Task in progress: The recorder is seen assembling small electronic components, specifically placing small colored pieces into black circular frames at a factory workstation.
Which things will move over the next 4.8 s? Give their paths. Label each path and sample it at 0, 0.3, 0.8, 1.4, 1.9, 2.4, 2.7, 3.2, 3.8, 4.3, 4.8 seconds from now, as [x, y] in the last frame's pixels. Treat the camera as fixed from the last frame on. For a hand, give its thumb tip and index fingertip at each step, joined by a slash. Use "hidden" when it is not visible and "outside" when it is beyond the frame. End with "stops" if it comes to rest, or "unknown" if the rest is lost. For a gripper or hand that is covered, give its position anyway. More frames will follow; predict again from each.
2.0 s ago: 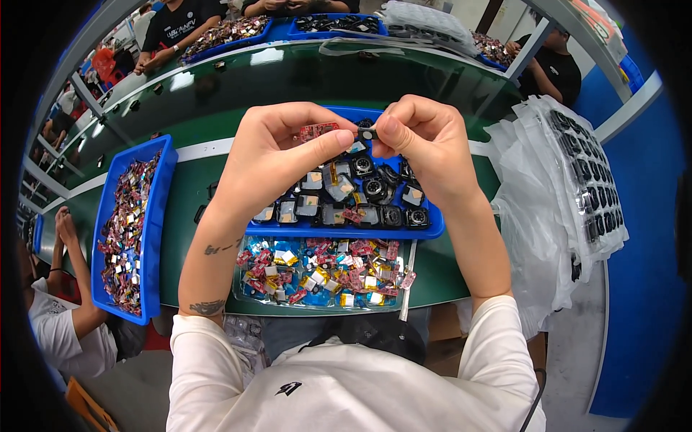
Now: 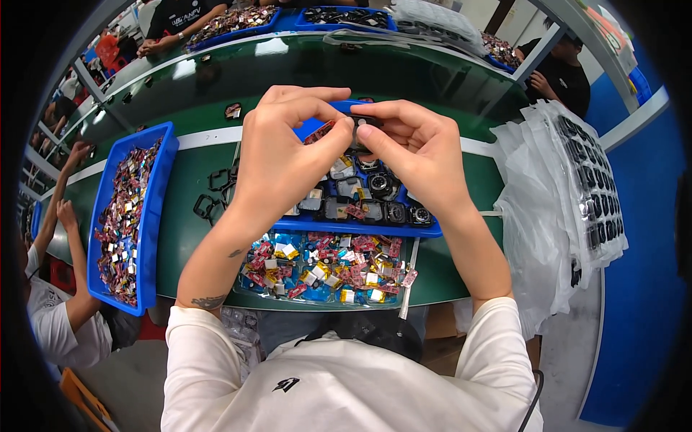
red circuit board with battery: [319, 133] [341, 120] [371, 114] [381, 95] [458, 117] [424, 118] [424, 118] [424, 118] [424, 118] hidden hidden
black watch case: [364, 125] [371, 119] [384, 113] [388, 91] [459, 119] [422, 119] [422, 119] [422, 119] [422, 119] hidden hidden
red circuit board with battery: [355, 212] [355, 212] [355, 212] [355, 212] [355, 212] [355, 212] [355, 212] [355, 212] [350, 201] [363, 139] [366, 130]
left hand: [342, 125]/[339, 122] [357, 122]/[355, 109] [359, 125]/[360, 123] [345, 102]/[325, 105] [304, 68]/[303, 72] [325, 89]/[326, 87] [349, 140]/[355, 125] [325, 126]/[330, 114] [340, 117]/[320, 120] [353, 142]/[337, 125] [354, 143]/[344, 130]
right hand: [364, 129]/[357, 110] [382, 112]/[377, 98] [382, 111]/[385, 97] [397, 94]/[401, 87] [460, 108]/[465, 112] [377, 174]/[369, 171] [390, 147]/[369, 130] [364, 145]/[343, 123] [366, 198]/[367, 190] [369, 150]/[373, 144] [375, 124]/[370, 116]

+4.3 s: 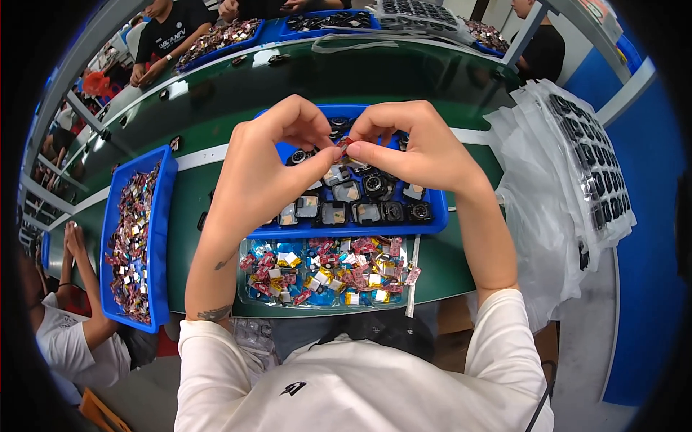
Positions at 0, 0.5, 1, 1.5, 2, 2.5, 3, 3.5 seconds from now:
red circuit board with battery: [344, 145] [345, 136] [329, 116] [315, 146] [320, 148] [301, 138] [302, 132] [322, 136]
left hand: [336, 148]/[319, 134] [337, 149]/[326, 137] [325, 136]/[332, 115] [335, 147]/[331, 142] [344, 153]/[342, 153] [334, 137]/[332, 142] [330, 130]/[327, 134] [343, 135]/[344, 140]
right hand: [353, 154]/[357, 148] [355, 128]/[350, 121] [351, 141]/[356, 124] [362, 133]/[359, 126] [359, 151]/[353, 160] [357, 129]/[349, 135] [358, 124]/[352, 123] [357, 128]/[352, 134]

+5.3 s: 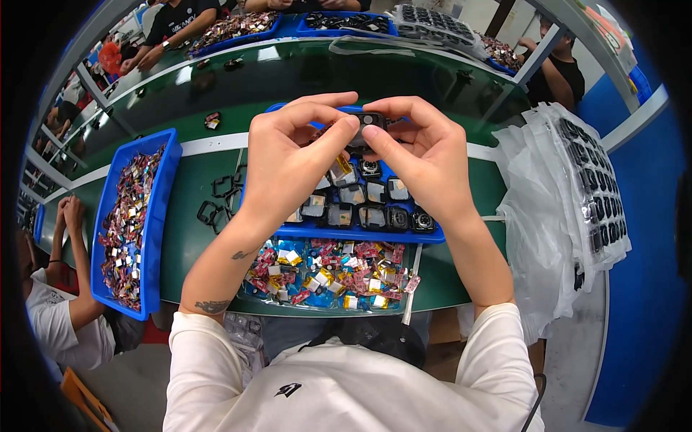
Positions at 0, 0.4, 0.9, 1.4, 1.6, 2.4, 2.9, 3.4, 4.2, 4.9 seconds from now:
red circuit board with battery: [319, 134] [331, 137] [375, 119] [374, 112] [376, 118] [400, 129] [414, 136] [414, 136] hidden hidden
black watch case: [368, 129] [379, 128] [395, 120] [383, 118] [382, 117] [402, 130] [414, 139] [414, 139] hidden hidden
red circuit board with battery: hidden hidden hidden hidden hidden hidden hidden hidden [363, 134] [391, 97]
left hand: [352, 121]/[353, 124] [364, 130]/[363, 123] [365, 137]/[364, 132] [366, 124]/[354, 120] [367, 128]/[337, 115] [312, 79]/[315, 76] [337, 98]/[343, 92] [353, 114]/[352, 114] [343, 134]/[358, 126] [355, 154]/[349, 133]
right hand: [369, 130]/[368, 110] [382, 122]/[382, 110] [395, 108]/[398, 96] [387, 121]/[395, 107] [385, 123]/[387, 107] [442, 108]/[448, 113] [346, 248]/[335, 240] [333, 253]/[330, 244] [378, 130]/[374, 126] [409, 98]/[400, 101]

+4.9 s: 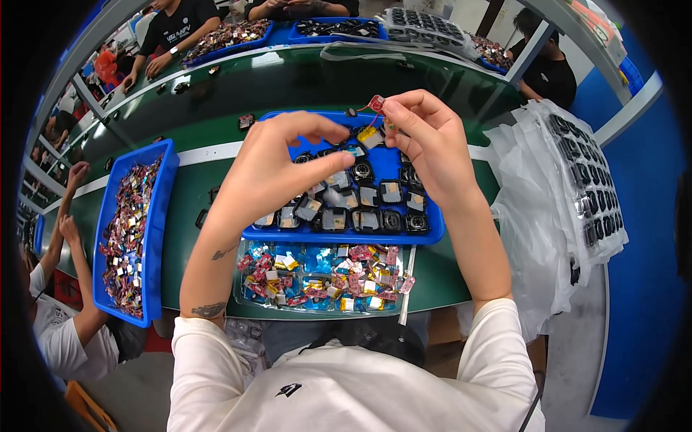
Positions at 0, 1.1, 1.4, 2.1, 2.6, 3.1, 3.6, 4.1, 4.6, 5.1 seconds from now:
red circuit board with battery: [377, 104] [339, 143] [338, 141] [321, 133] [305, 125] [307, 134] [314, 140] [315, 139] [357, 125] [364, 129]
black watch case: [368, 197] [368, 197] [368, 197] [368, 197] [371, 191] [357, 141] [357, 140] [354, 144] [377, 131] [372, 132]
left hand: [344, 161]/[339, 140] [349, 151]/[346, 146] [346, 148]/[341, 141] [347, 138]/[345, 141] [334, 131]/[330, 131] [339, 136]/[340, 132] [342, 140]/[342, 132] [343, 137]/[343, 133] [344, 132]/[337, 125] [356, 138]/[352, 133]
right hand: [394, 103]/[387, 107] [390, 129]/[369, 110] [379, 128]/[370, 126] [374, 136]/[377, 125] [376, 197]/[368, 188] [365, 137]/[359, 118] [358, 145]/[361, 123] [361, 141]/[359, 129] [385, 118]/[384, 105] [375, 132]/[378, 116]

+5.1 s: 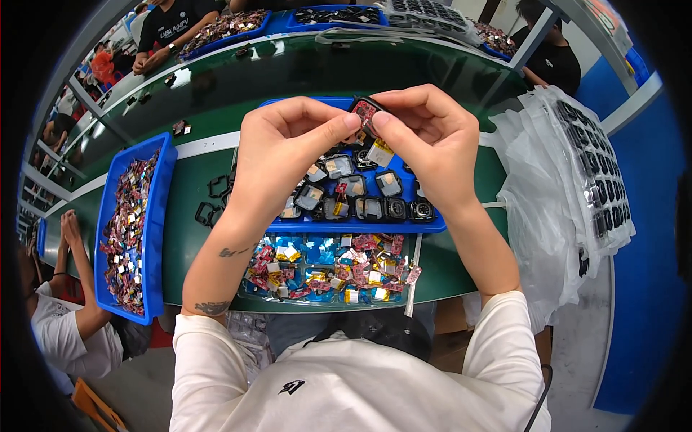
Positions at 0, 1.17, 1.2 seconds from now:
red circuit board with battery: [364, 112] [420, 115] [420, 115]
black watch case: [373, 116] [420, 116] [420, 116]
left hand: [356, 122]/[352, 117] [322, 95]/[328, 92] [328, 98]/[333, 93]
right hand: [377, 115]/[379, 99] [349, 181]/[359, 178] [343, 187]/[350, 181]

